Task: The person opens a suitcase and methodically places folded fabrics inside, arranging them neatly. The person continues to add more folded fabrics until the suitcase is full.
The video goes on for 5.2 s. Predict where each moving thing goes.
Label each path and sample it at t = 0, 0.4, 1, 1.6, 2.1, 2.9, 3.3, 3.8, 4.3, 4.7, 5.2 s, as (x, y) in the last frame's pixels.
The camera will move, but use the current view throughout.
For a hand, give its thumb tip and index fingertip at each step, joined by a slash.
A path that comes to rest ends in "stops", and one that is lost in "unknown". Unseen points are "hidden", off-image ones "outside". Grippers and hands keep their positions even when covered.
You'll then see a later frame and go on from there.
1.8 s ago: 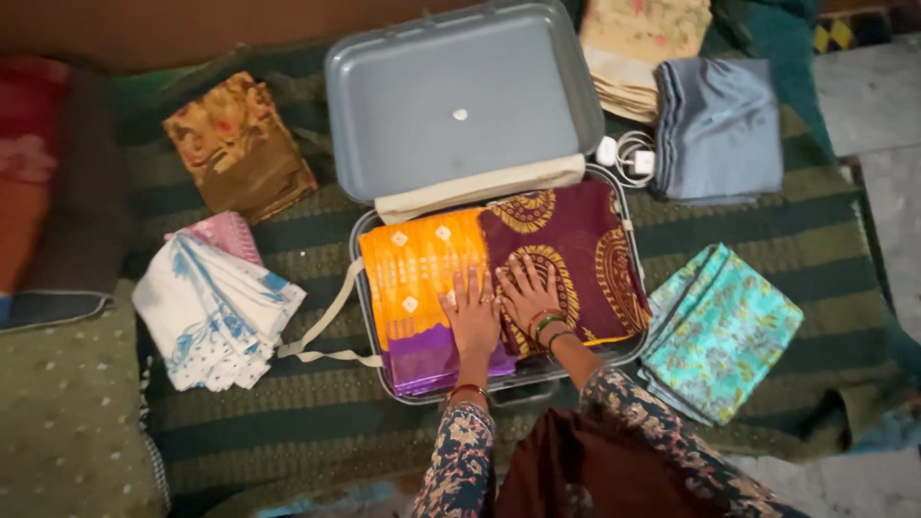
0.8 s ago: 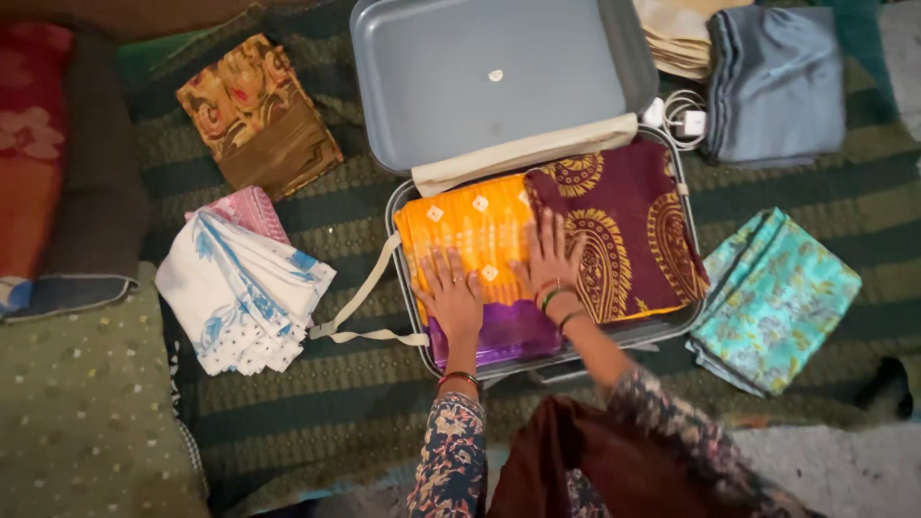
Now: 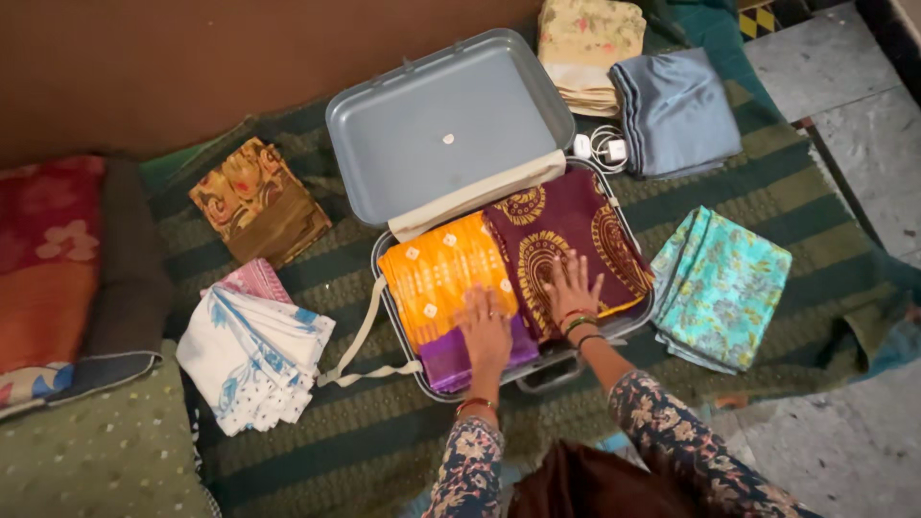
white fabric with blue floral print: (250, 358) (250, 358) (250, 358) (250, 358) (250, 358) (250, 358) (250, 358) (230, 353) (231, 357) (223, 355) (174, 407)
left hand: (508, 317)/(489, 290) (546, 226)/(533, 199) (538, 229)/(526, 205) (540, 310)/(523, 285) (537, 334)/(522, 310) (404, 356)/(404, 352) (286, 392)/(284, 389) (293, 362)/(248, 366) (295, 366)/(272, 358) (268, 382)/(260, 377) (229, 487)/(259, 426)
right hand: (546, 283)/(556, 253) (554, 229)/(565, 197) (557, 226)/(565, 196) (553, 308)/(554, 275) (556, 314)/(553, 280) (436, 320)/(435, 315) (311, 355)/(310, 351) (287, 336)/(277, 291) (260, 351)/(288, 326) (277, 353)/(283, 328) (240, 415)/(233, 412)

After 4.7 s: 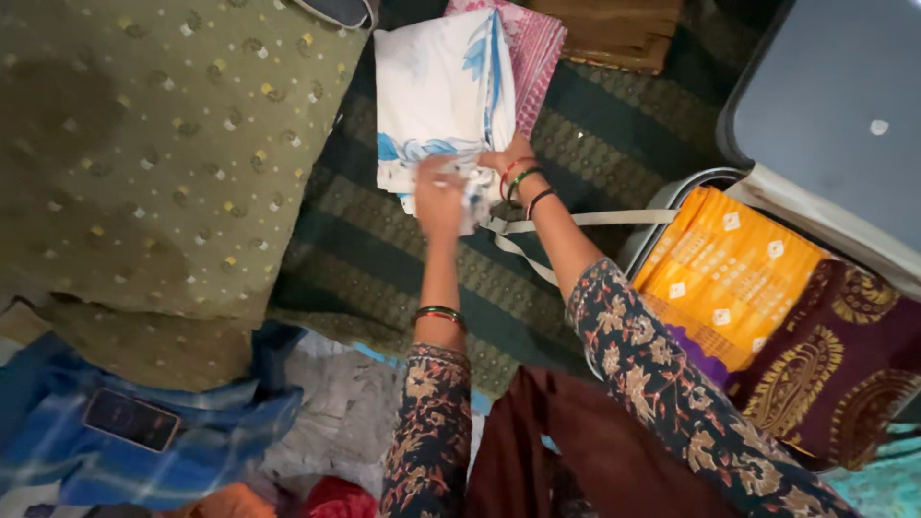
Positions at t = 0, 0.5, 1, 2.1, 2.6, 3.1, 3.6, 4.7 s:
white fabric with blue floral print: (442, 112) (427, 199) (433, 264) (458, 243) (445, 260) (480, 273) stops
pink paisley folded fabric: (530, 60) (530, 60) (530, 60) (466, 91) (490, 92) (399, 430) (475, 462) (693, 307)
left hand: (452, 181)/(448, 168) (365, 262)/(417, 219) (433, 287)/(450, 281) (469, 291)/(463, 290) (443, 299)/(411, 298) (353, 432)/(355, 399) (421, 481)/(420, 440) (633, 345)/(638, 295)
right hand: (477, 156)/(497, 130) (460, 250)/(444, 226) (461, 312)/(433, 283) (483, 134)/(509, 134) (504, 128)/(527, 107) (471, 458)/(452, 408) outside/(553, 453) (695, 375)/(734, 376)

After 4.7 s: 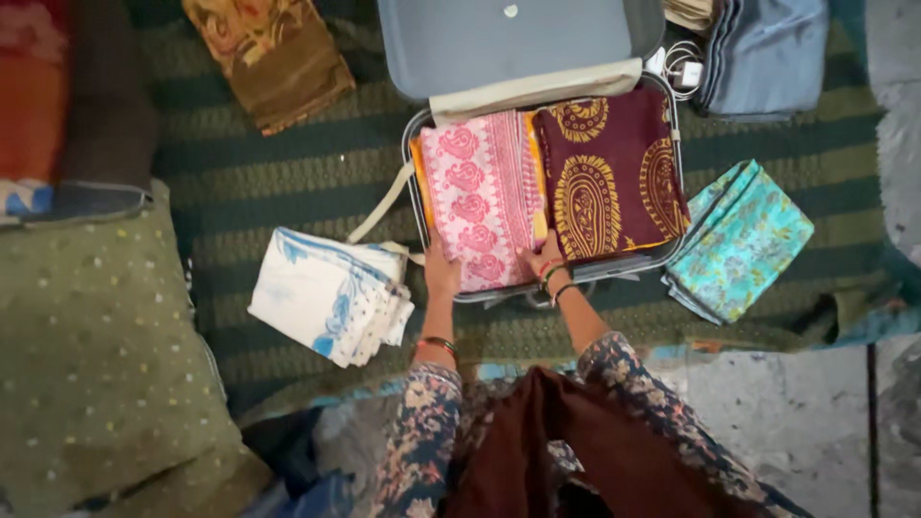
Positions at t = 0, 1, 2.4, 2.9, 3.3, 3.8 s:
left hand: (460, 257)/(429, 223) (465, 177)/(456, 148) (458, 178)/(446, 149) stops
right hand: (512, 244)/(542, 223) (470, 182)/(468, 152) (467, 177)/(476, 146) (477, 164)/(493, 129) (481, 189)/(505, 161) (527, 167)/(531, 143)

